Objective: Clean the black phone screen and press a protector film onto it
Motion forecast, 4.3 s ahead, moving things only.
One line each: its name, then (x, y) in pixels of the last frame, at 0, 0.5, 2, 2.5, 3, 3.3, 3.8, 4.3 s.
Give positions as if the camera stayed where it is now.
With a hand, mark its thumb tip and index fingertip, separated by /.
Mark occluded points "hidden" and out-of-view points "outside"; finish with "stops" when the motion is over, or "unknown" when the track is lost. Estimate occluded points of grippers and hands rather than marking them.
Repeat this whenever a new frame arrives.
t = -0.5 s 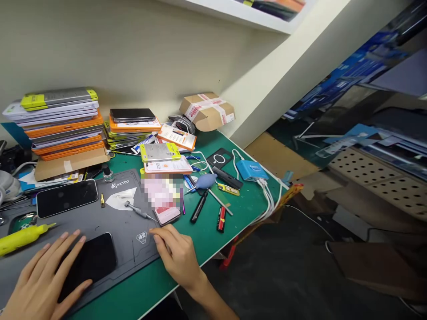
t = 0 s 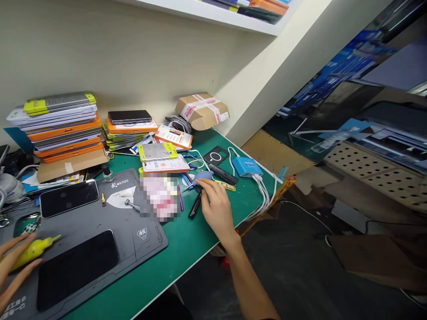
black smartphone: (78, 269) (78, 269) (78, 269) (103, 269) (95, 281) (91, 271) (94, 267) (94, 267)
small yellow squeeze bottle: (17, 242) (8, 247) (15, 254) stops

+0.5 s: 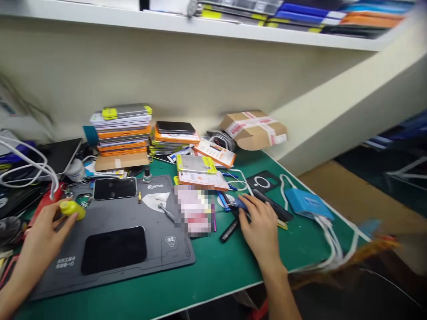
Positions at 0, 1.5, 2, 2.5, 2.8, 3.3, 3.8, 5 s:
black smartphone: (114, 250) (114, 250) (132, 255) (126, 263) (124, 252) (125, 250) (125, 250) (132, 238)
left hand: (76, 213)/(68, 206) (89, 276)/(89, 257) (132, 287)/(124, 240) (122, 276)/(126, 257) (120, 263)/(125, 241) unknown

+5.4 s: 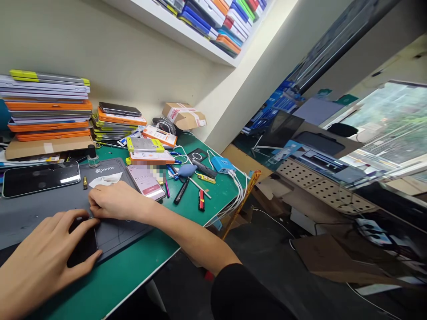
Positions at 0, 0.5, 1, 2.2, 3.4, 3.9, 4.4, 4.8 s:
black smartphone: (78, 242) (58, 232) outside outside (41, 242) (59, 234) stops
left hand: (96, 247)/(98, 222) (78, 236)/(78, 209) (1, 260)/outside outside (22, 246)/(26, 238) (39, 244)/(40, 237) stops
right hand: (90, 208)/(97, 207) (93, 210)/(98, 210) (98, 218)/(93, 223) (14, 213)/(21, 218) (75, 188)/(72, 194) (36, 207)/(33, 218) (38, 213)/(36, 223) (34, 219)/(29, 225)

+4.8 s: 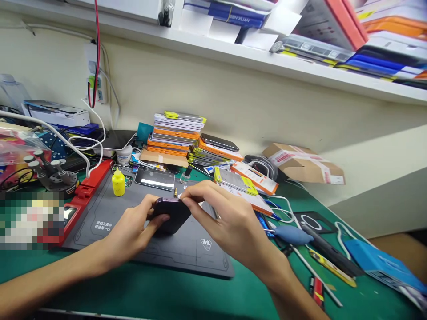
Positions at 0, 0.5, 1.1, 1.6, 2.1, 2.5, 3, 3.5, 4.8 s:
black smartphone: (171, 215) (172, 217) (149, 208) (147, 210) (154, 220) (152, 220) (145, 217) (150, 216) (147, 222)
gray precision screwdriver: hidden (207, 222) hidden hidden hidden hidden hidden (211, 218) (177, 169)
left hand: (165, 215)/(163, 210) (161, 216)/(162, 210) (144, 202)/(145, 182) (145, 202)/(143, 182) (147, 217)/(151, 195) (147, 219)/(152, 197) (144, 213)/(149, 189) (147, 207)/(154, 191) (155, 217)/(162, 205)
right hand: (184, 201)/(181, 203) (200, 187)/(183, 181) (171, 207)/(168, 209) (169, 207)/(171, 212) (163, 194)/(158, 201) (162, 199)/(157, 202) (161, 202)/(151, 201) (201, 211)/(206, 219) (139, 183)/(131, 155)

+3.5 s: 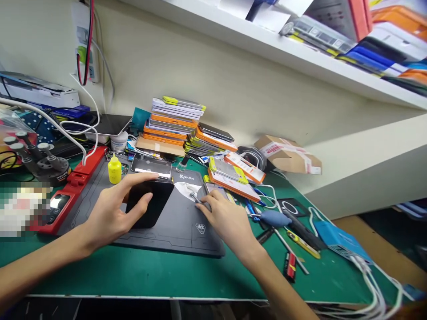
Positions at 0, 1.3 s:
gray precision screwdriver: (206, 204) (183, 153)
left hand: (147, 194)/(155, 177) (156, 204)/(164, 191)
right hand: (197, 198)/(201, 206) (140, 169)/(131, 138)

